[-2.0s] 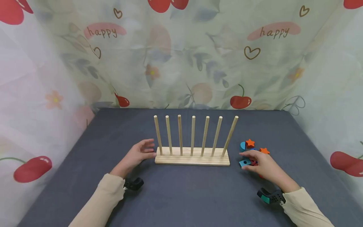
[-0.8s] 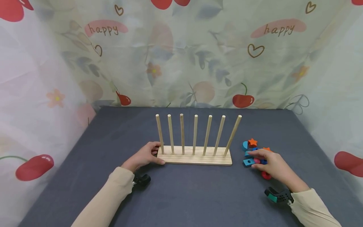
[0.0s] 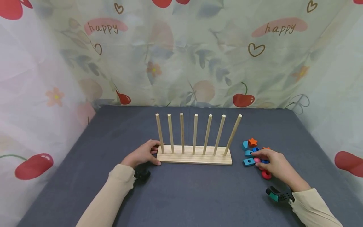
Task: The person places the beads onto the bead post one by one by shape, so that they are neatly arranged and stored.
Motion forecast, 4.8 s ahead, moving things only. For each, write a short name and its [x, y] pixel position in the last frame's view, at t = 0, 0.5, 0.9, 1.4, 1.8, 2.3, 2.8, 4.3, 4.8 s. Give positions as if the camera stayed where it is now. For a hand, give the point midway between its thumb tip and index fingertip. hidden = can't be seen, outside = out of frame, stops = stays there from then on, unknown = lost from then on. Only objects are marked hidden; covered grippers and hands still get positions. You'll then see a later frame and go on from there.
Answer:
pink round bead: [257, 160] [257, 161] [257, 152] [257, 122] [248, 105] [217, 99] [186, 100] [181, 123] [182, 132]
right hand: [250, 157] [250, 157] [251, 149] [252, 121] [244, 106] [215, 101] [185, 103] [182, 120] [182, 129]

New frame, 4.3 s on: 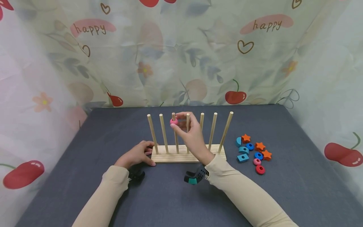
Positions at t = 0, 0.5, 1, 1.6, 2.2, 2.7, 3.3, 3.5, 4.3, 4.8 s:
pink round bead: [174, 122] [176, 131] [177, 140] [177, 146] [177, 149] stops
right hand: [174, 120] [175, 128] [176, 137] [177, 144] [177, 146] [178, 147] [178, 148] [180, 147] [206, 159] [241, 148]

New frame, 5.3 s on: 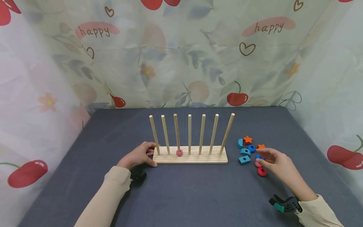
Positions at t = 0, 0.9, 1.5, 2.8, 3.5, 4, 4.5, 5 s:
pink round bead: [258, 164] [255, 164] [254, 156] [209, 114] [182, 110] [176, 112] [174, 115] [176, 122]
right hand: [252, 154] [249, 161] [247, 154] [206, 115] [178, 111] [173, 111] [173, 113] [176, 119]

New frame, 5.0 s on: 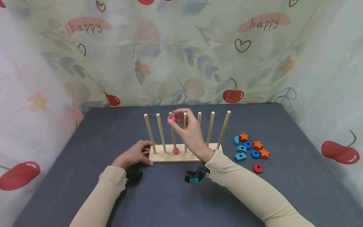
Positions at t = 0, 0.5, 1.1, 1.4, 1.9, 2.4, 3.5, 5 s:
pink round bead: [171, 120] [173, 135] [175, 147] stops
right hand: [171, 117] [174, 132] [175, 144] [175, 145] [174, 145] [175, 145] [208, 160] [235, 152]

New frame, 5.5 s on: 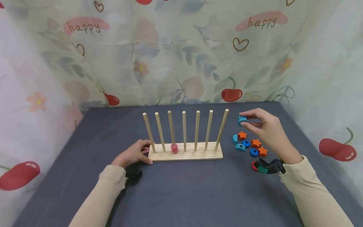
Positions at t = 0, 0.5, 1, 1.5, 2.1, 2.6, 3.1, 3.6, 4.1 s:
light blue semicircle bead: [242, 119] [231, 112] [213, 108] [196, 100] [186, 109] [184, 113] [184, 124] [185, 142] [185, 147]
right hand: [239, 121] [228, 112] [212, 109] [195, 101] [186, 108] [185, 113] [186, 123] [186, 139] [185, 145]

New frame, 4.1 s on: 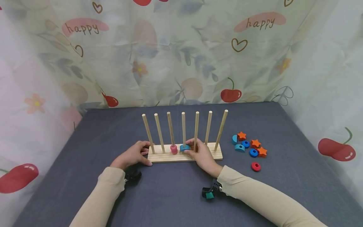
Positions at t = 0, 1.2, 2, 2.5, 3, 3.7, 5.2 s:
light blue semicircle bead: [240, 148] [240, 148] [240, 148] [240, 148] [240, 148] [240, 148] [241, 130]
right hand: [185, 146] [186, 147] [186, 147] [187, 147] [202, 157] [237, 139] [239, 131]

